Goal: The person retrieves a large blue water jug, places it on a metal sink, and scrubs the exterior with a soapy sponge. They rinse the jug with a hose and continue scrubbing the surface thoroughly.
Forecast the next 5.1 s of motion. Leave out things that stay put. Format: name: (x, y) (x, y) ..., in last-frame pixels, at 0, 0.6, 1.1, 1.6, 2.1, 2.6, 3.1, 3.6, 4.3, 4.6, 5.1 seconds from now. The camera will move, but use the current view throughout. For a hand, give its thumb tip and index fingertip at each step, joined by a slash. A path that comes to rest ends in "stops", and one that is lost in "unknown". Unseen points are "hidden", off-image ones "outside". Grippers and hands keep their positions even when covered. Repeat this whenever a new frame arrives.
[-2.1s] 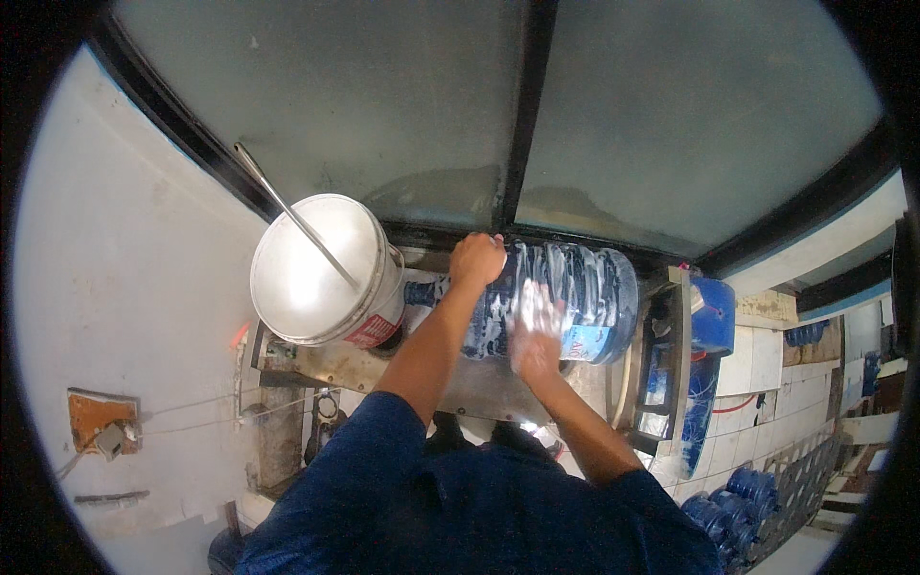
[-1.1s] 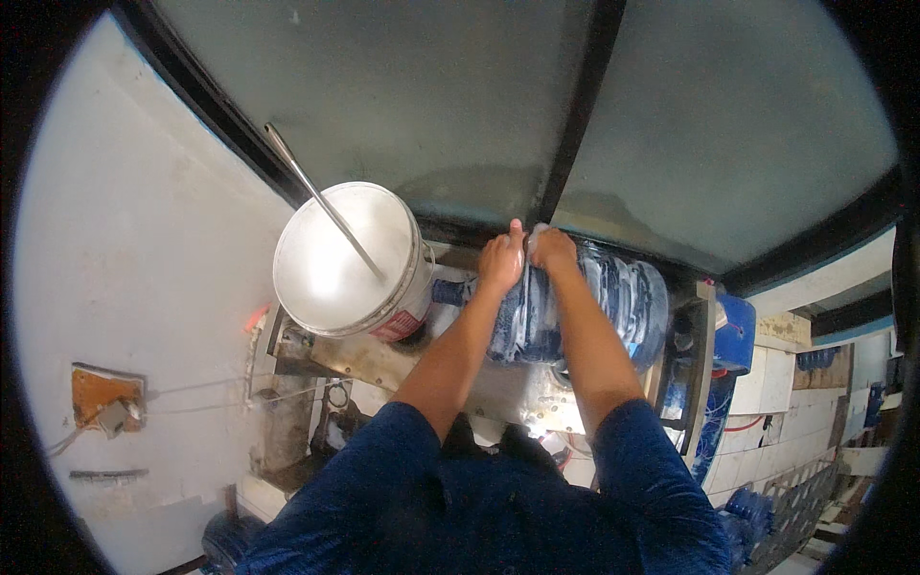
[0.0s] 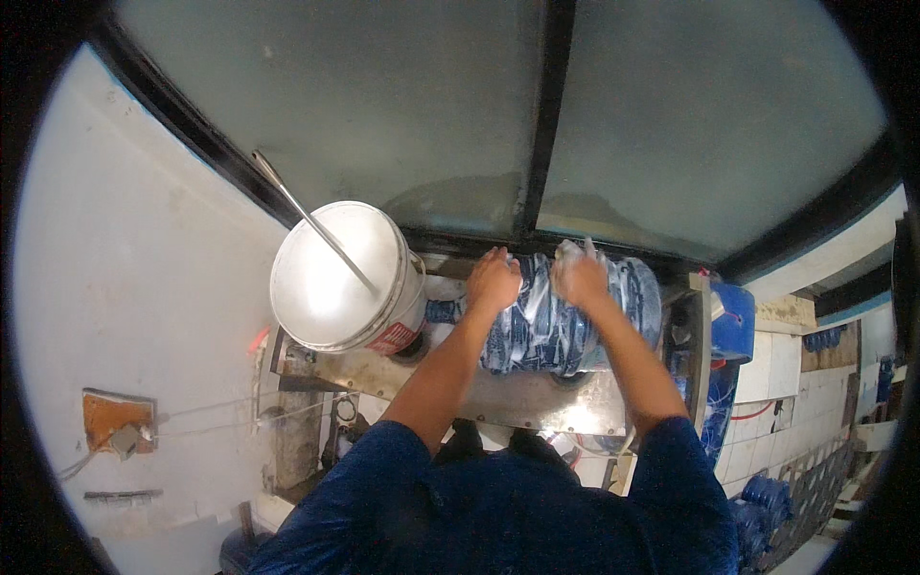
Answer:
soapy yellow sponge: (571, 259) (561, 284) (562, 304) (566, 293) (560, 304) (581, 265) (638, 266) (619, 377) (630, 256) (613, 266) (576, 258)
left hand: (513, 262)/(501, 252) (511, 282)/(503, 256) (452, 347)/(449, 315) (454, 328)/(452, 304) (532, 265)/(505, 250) (520, 264)/(508, 256) (518, 258)/(510, 253) (515, 250)/(504, 246) (514, 277)/(502, 260) (511, 289)/(501, 269) (517, 289)/(505, 268)
right hand: (555, 267)/(561, 254) (537, 295)/(550, 272) (542, 322)/(552, 288) (544, 302)/(556, 280) (549, 324)/(553, 290) (570, 261)/(581, 255) (628, 263)/(636, 252) (622, 366)/(628, 362) (627, 259)/(632, 259) (603, 271)/(605, 266) (563, 259)/(570, 261)

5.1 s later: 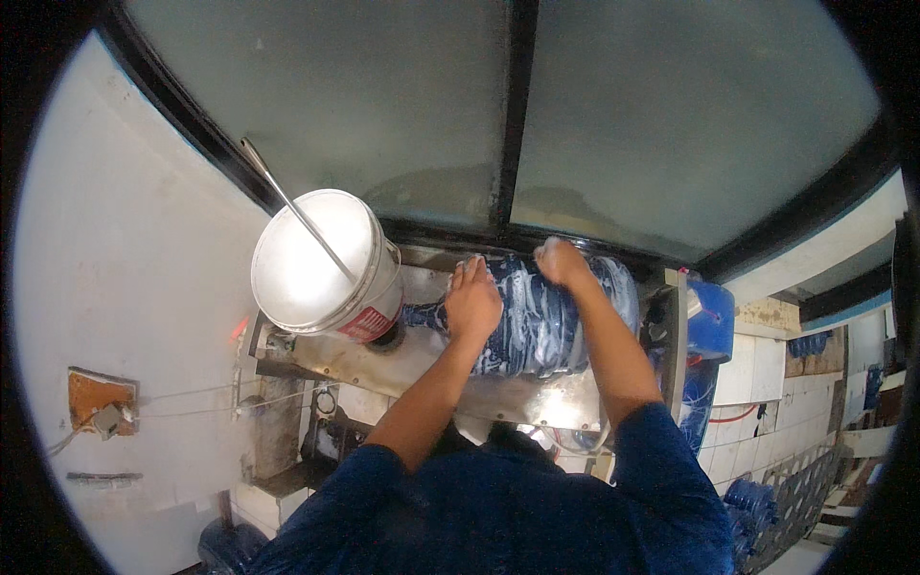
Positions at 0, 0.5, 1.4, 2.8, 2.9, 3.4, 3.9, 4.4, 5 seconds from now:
soapy yellow sponge: (551, 252) (558, 239) (516, 296) (512, 335) (579, 293) (627, 284) (620, 355) (600, 372) (602, 325)
left hand: (489, 280)/(478, 260) (497, 276)/(487, 257) (480, 254)/(482, 259) (495, 282)/(479, 259) (495, 325)/(485, 281) (438, 366)/(427, 338) (432, 310)/(435, 289) (498, 244)/(476, 229) (502, 241)/(479, 231)
right hand: (537, 252)/(545, 254) (541, 243)/(548, 245) (501, 309)/(503, 282) (510, 351)/(496, 329) (572, 307)/(573, 281) (610, 272)/(629, 282) (606, 341)/(636, 337) (590, 356)/(625, 349) (587, 324)/(599, 297)

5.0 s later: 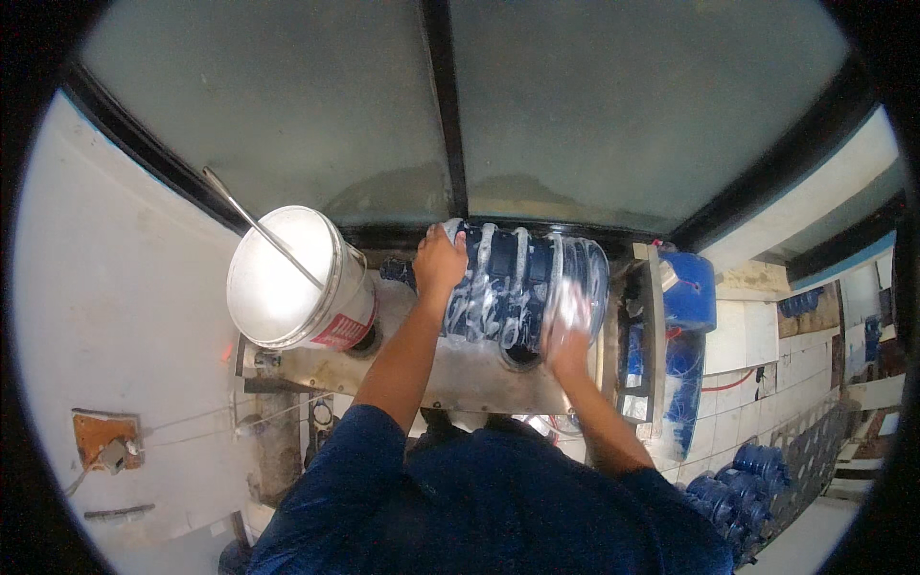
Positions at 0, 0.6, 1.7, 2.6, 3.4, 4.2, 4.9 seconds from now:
soapy yellow sponge: (571, 306) (541, 268) (509, 221) (481, 258) (491, 288) (566, 307) (584, 352)
left hand: (461, 235)/(439, 227) (462, 236)/(441, 229) (463, 235)/(446, 227) (449, 231)/(454, 226) (464, 257)/(448, 232) (460, 258)/(445, 234) (461, 245)/(448, 222)
right hand: (555, 307)/(565, 279) (533, 295)/(537, 261) (496, 222)/(506, 226) (463, 277)/(470, 258) (492, 302)/(492, 270) (561, 318)/(565, 290) (591, 333)/(602, 327)

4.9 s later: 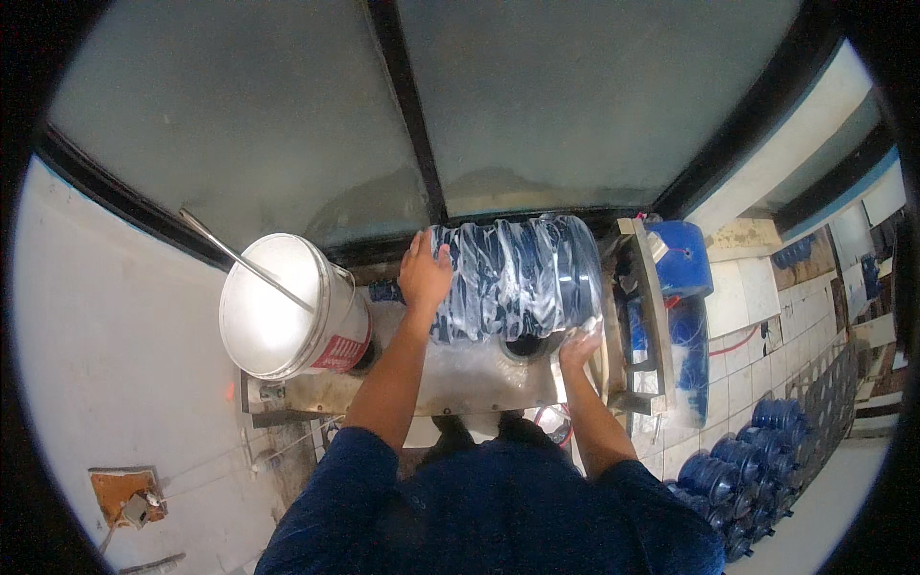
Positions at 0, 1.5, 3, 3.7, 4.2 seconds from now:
soapy yellow sponge: (584, 335) (573, 287) (452, 243) (444, 245) (470, 225)
left hand: (443, 249)/(426, 229) (428, 248)/(410, 233) (422, 240)/(418, 231) (417, 272)/(408, 251) (424, 277)/(414, 250)
right hand: (587, 315)/(598, 307) (548, 286)/(579, 267) (436, 259)/(442, 243) (435, 253)/(442, 246) (459, 228)/(472, 229)

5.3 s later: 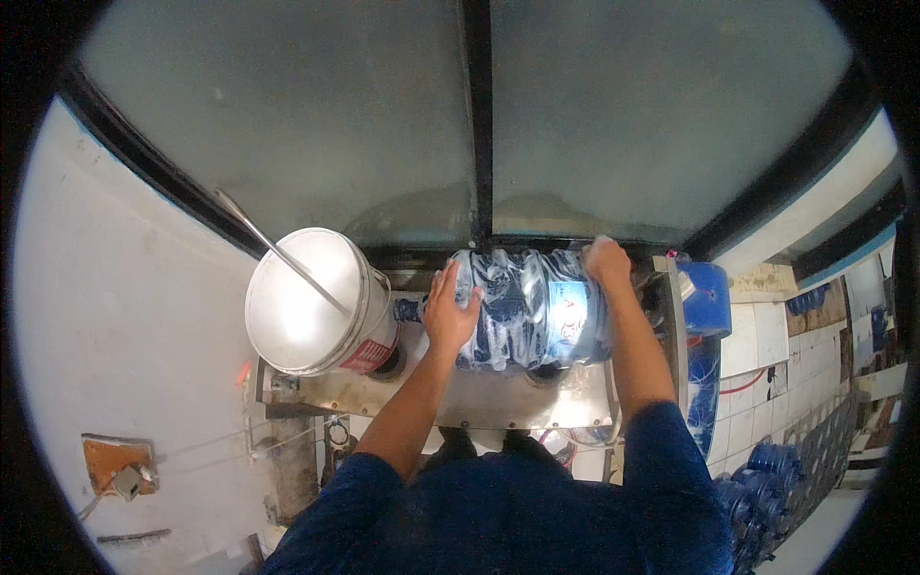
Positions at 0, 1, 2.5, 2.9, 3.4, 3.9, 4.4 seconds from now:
large blue water jug: (526, 309) (519, 304) (524, 319) (523, 317) (523, 315) (519, 316) (492, 312)
soapy yellow sponge: (598, 250) (602, 252) (613, 284) (604, 377) (615, 279) (635, 262) (543, 265)
left hand: (476, 291)/(454, 262) (500, 375)/(482, 365) (470, 280)/(461, 261) (468, 275)/(456, 258) (444, 343)/(427, 305) (433, 355)/(411, 332) (509, 269)/(489, 254)
right hand: (590, 258)/(598, 251) (582, 257)/(606, 244) (615, 273)/(609, 258) (598, 359)/(601, 351) (599, 278)/(620, 268) (620, 263)/(631, 251) (515, 285)/(514, 257)

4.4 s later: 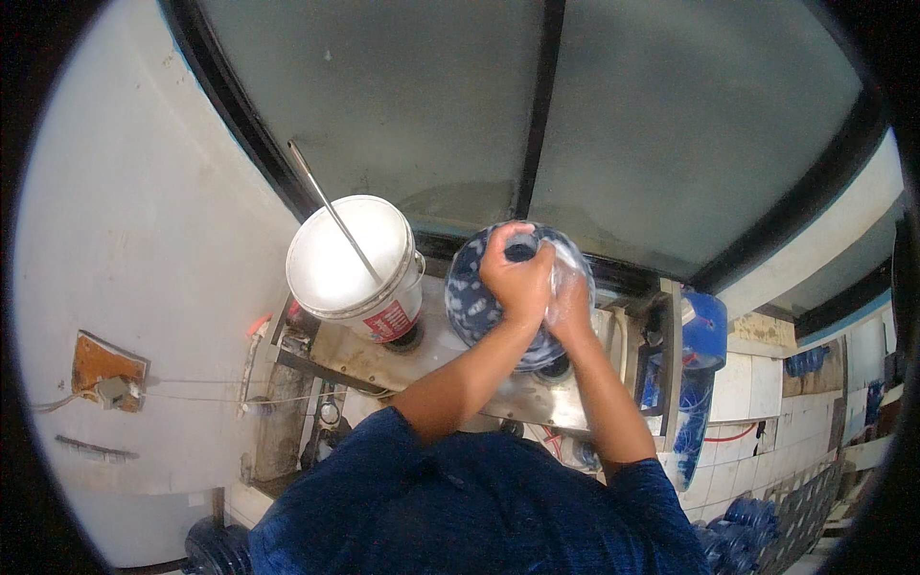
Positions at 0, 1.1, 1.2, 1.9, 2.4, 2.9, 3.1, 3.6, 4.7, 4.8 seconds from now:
large blue water jug: (517, 295) (535, 273) (535, 272) (524, 278) (536, 275) (521, 286) (516, 289) stops
soapy yellow sponge: (563, 276) (412, 228) (401, 255) (401, 255) (401, 255) (401, 255) (401, 255) (401, 255) hidden hidden
beige rubber hose: (624, 359) (624, 359) (624, 359) (624, 359) (634, 380) (623, 363) (612, 375) (545, 430) (595, 452) (624, 453)
left hand: (544, 247)/(531, 230) (490, 310)/(478, 280) (484, 307)/(472, 279) (552, 238)/(524, 211) (543, 247)/(509, 223) (545, 247)/(515, 217) (529, 275)/(501, 229) (476, 312)/(489, 323) (591, 353)/(596, 375) (619, 366)/(622, 387)
right hand: (544, 269)/(547, 247) (408, 245)/(412, 223) (413, 250)/(416, 227) (606, 322)/(617, 313) (625, 308)/(621, 310) (644, 328)/(637, 325) (623, 338)/(612, 334) (566, 425)/(569, 409) (608, 375)/(592, 374) (608, 329)/(589, 328)

